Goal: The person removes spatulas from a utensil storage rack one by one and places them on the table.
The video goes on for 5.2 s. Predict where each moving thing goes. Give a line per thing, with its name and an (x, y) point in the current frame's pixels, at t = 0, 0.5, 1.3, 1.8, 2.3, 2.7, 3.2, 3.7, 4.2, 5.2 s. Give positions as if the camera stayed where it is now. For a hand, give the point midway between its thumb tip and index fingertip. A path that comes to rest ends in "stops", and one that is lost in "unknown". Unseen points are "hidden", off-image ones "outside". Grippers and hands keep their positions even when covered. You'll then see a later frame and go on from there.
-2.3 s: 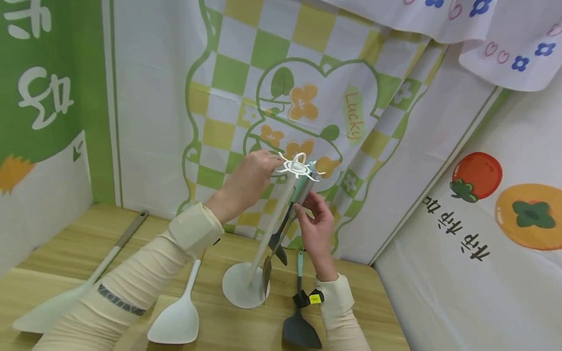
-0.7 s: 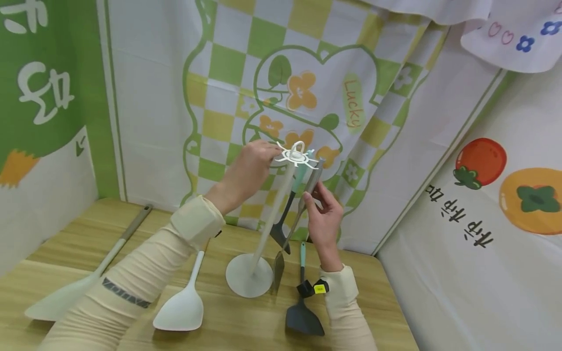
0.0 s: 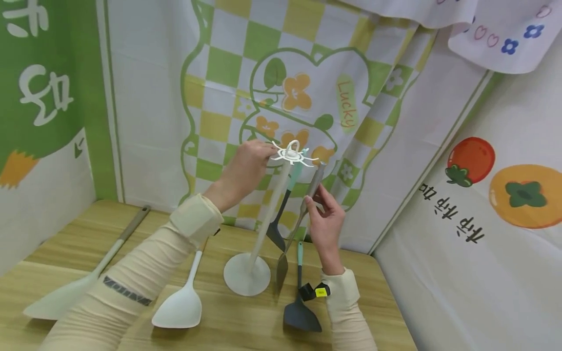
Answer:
stainless steel spatula: (299, 223) (304, 226) (316, 229) (320, 230) (329, 233) (339, 240) (347, 248) (352, 255) (354, 258) (352, 260)
right hand: (304, 189) (311, 191) (323, 196) (327, 196) (334, 196) (341, 199) (347, 203) (350, 209) stops

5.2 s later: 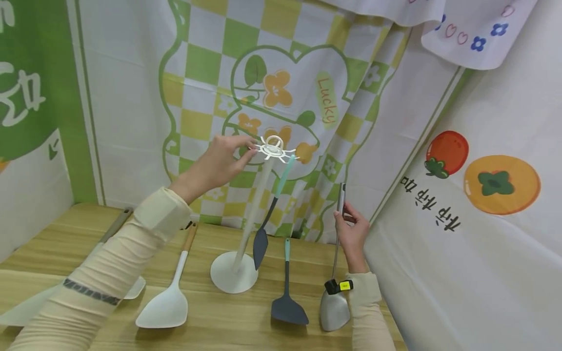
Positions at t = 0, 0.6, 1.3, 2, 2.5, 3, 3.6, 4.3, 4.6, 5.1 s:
stainless steel spatula: (336, 253) (333, 255) (332, 265) (333, 274) (330, 277) (328, 278) (327, 282) stops
right hand: (331, 205) (326, 206) (322, 215) (321, 224) (316, 231) (312, 236) (311, 243) (307, 248) (308, 249) (310, 253)

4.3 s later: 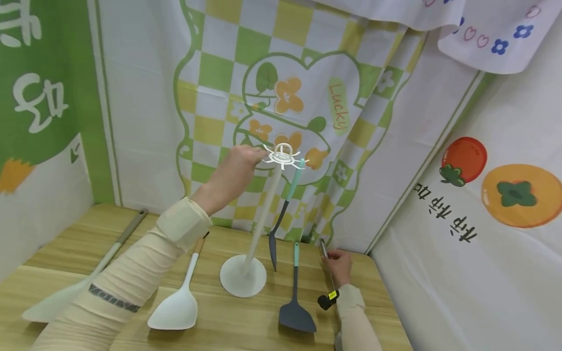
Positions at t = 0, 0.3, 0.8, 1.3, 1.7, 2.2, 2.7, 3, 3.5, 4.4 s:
black spatula with teal handle: (283, 212) (283, 212) (283, 212) (283, 212) (283, 212) (282, 211) (282, 212) (283, 213) (292, 214) (315, 227)
right hand: (317, 253) (317, 255) (319, 259) (322, 229) (299, 201) (280, 188) (282, 187) (288, 184) (297, 184) (319, 200)

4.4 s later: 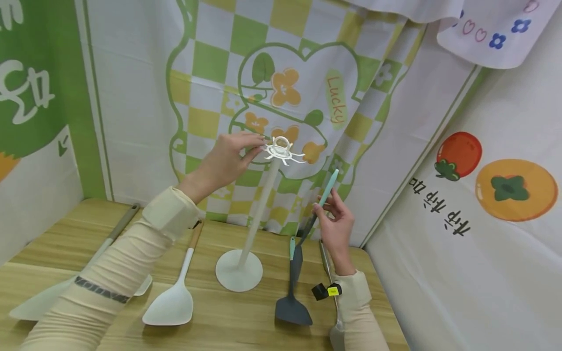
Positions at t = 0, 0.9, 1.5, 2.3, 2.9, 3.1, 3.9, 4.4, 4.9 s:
black spatula with teal handle: (312, 221) (327, 229) (335, 235) (349, 244) (360, 250) (364, 253) (372, 266) (375, 274) (376, 282)
right hand: (316, 195) (330, 201) (338, 207) (352, 212) (361, 217) (364, 219) (368, 229) (369, 237) (368, 246)

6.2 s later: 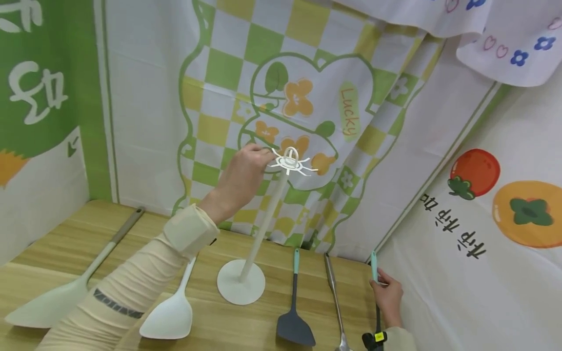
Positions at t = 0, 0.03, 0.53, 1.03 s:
right hand: (365, 271) (364, 271) (358, 271) (353, 275)

